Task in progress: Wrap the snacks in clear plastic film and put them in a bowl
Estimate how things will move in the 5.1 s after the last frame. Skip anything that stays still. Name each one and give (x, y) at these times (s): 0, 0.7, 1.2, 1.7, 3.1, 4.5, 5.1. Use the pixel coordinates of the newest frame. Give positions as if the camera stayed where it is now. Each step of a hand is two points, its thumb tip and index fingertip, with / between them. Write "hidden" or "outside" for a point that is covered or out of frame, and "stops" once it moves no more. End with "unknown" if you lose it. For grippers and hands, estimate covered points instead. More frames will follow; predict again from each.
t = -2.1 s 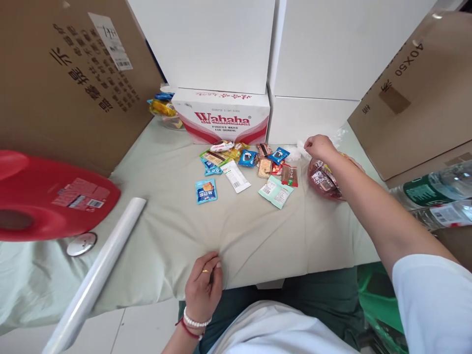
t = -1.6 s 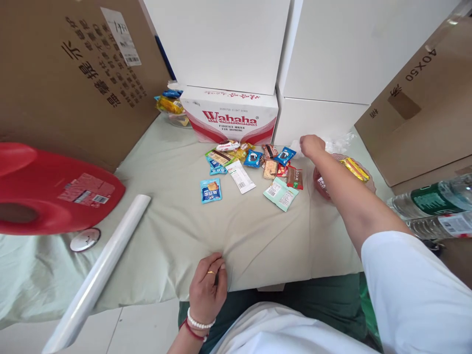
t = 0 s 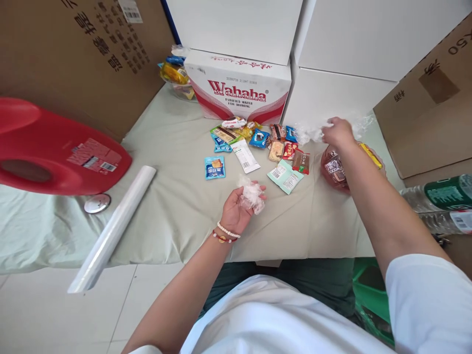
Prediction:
clear plastic film sheet: (251, 195) (274, 204) (280, 214) (260, 221) (270, 222) (265, 219) (259, 224)
left hand: (246, 186)/(257, 184) (268, 209)/(259, 210) (245, 201)/(241, 210) (262, 226)/(250, 207) (241, 210)/(234, 198) (245, 214)/(239, 193) (247, 216)/(239, 192)
right hand: (318, 130)/(326, 121) (288, 210)/(289, 214) (323, 207)/(325, 212) (272, 213)/(265, 211) (306, 205)/(309, 199) (308, 203)/(307, 201) (303, 259)/(296, 240)

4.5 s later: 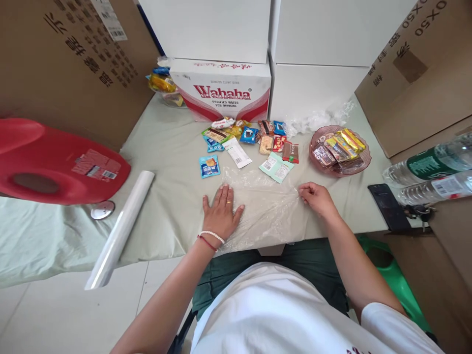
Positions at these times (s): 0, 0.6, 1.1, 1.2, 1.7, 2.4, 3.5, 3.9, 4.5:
clear plastic film sheet: (262, 208) (256, 213) (246, 208) (248, 211) (250, 216) (251, 214) (247, 211) stops
mint green snack packet: (276, 168) (276, 168) (276, 168) (276, 168) (277, 171) (250, 214) (245, 210) (246, 211) (250, 208)
light blue biscuit packet: (209, 166) (209, 166) (209, 166) (209, 166) (209, 166) (209, 166) (238, 197) (244, 210) (248, 208)
left hand: (242, 206)/(235, 188) (244, 207)/(234, 186) (229, 214)/(220, 195) (230, 215)/(221, 195) (230, 216)/(221, 195) (229, 210)/(225, 191) (224, 211)/(220, 193) (225, 210)/(220, 192) (215, 223)/(220, 206)
right hand: (301, 189)/(299, 189) (300, 242)/(292, 224) (317, 212)/(311, 210) (305, 196)/(301, 197) (279, 168)/(281, 154) (244, 203)/(241, 201) (244, 201)/(230, 195) (246, 228)/(236, 213) (263, 256)/(256, 227)

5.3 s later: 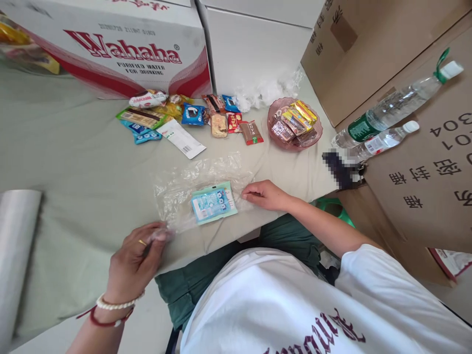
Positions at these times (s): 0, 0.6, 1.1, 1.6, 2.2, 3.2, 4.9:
clear plastic film sheet: (203, 195) (211, 200) (212, 204) (219, 204) (220, 198) (210, 197) (284, 108)
mint green snack packet: (214, 203) (214, 203) (215, 204) (214, 204) (213, 199) (209, 196) (284, 108)
light blue biscuit packet: (211, 204) (211, 204) (211, 205) (211, 206) (210, 199) (205, 196) hidden
left hand: (165, 237)/(170, 237) (138, 253)/(146, 236) (199, 223)/(212, 205) (172, 209)/(166, 205) (223, 217)/(225, 197) (162, 237)/(167, 233) (53, 107)/(57, 99)
right hand: (243, 197)/(241, 201) (215, 167)/(210, 158) (206, 190)/(200, 192) (227, 216)/(206, 217) (241, 200)/(231, 194) (187, 218)/(197, 203) (277, 192)/(268, 183)

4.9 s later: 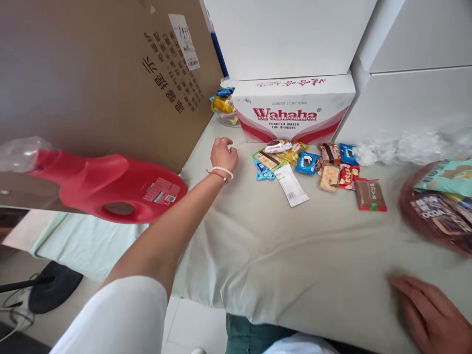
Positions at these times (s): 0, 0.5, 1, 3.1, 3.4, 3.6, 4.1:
clear plastic bowl: (226, 114) (221, 108) (221, 146) hidden hidden (398, 276) (392, 271)
dark blue cookie packet: hidden hidden hidden hidden (238, 145) (256, 175) hidden
yellow snack packet: hidden hidden hidden (275, 202) (275, 202) (275, 202) (308, 185)
pink snack packets: hidden hidden (223, 142) (314, 167) stops
left hand: (230, 150)/(233, 144) (230, 119)/(230, 114) (225, 165)/(224, 168) (235, 113)/(230, 112) (238, 141)/(237, 143) (257, 179)/(255, 171) (316, 194)/(291, 165)

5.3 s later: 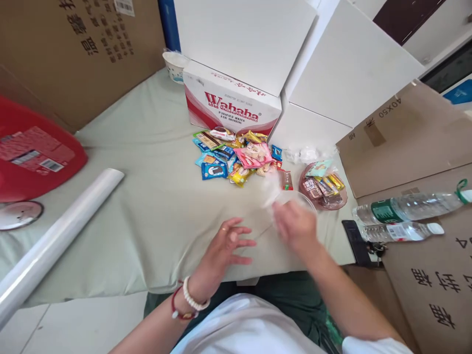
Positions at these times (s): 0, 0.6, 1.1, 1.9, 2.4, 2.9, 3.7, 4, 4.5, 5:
clear plastic bowl: (295, 205) (287, 211) (118, 217) (126, 213) stops
clear plastic film sheet: (273, 192) (207, 277) (182, 303) (255, 246) (245, 236) (239, 230) (251, 233) (246, 235) (252, 217) (254, 219)
left hand: (235, 231)/(241, 224) (208, 265)/(212, 261) (167, 301)/(190, 277) (242, 244)/(238, 250) (217, 235)/(220, 237) (206, 245)/(199, 234) (214, 203)/(217, 210) (221, 207)/(222, 215) (216, 208)/(210, 202) (234, 211)/(229, 194)
right hand: (277, 211)/(270, 205) (292, 241)/(284, 235) (175, 231)/(151, 231) (276, 224)/(274, 224) (290, 220)/(287, 225) (266, 224)/(265, 224) (284, 234)/(283, 234) (260, 228)/(264, 205) (270, 189)/(277, 189) (281, 198)/(277, 192)

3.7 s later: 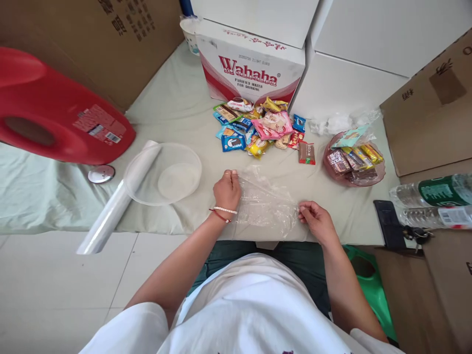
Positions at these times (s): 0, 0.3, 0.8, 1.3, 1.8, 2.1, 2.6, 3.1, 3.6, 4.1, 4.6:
clear plastic film sheet: (267, 202) (263, 203) (268, 187) (270, 189) (265, 193) (261, 197) (266, 200) (263, 199) stops
yellow snack packet: (257, 147) (257, 147) (257, 147) (257, 147) (257, 147) (257, 147) (255, 150) (275, 172) (269, 185) (256, 192) (262, 195)
left hand: (233, 171)/(236, 179) (239, 176)/(241, 184) (234, 176)/(230, 171) (252, 181)/(247, 165) (247, 184)/(245, 168) (240, 191)/(243, 174) (244, 195)/(241, 175) unknown
right hand: (300, 205)/(300, 206) (276, 197)/(281, 177) (288, 160)/(297, 162) (298, 169)/(296, 164) (280, 224)/(274, 206) (298, 230)/(290, 218) (261, 146)/(250, 139) (273, 175)/(269, 161) (265, 186)/(267, 175) (265, 197)/(251, 189) (288, 240)/(281, 228)

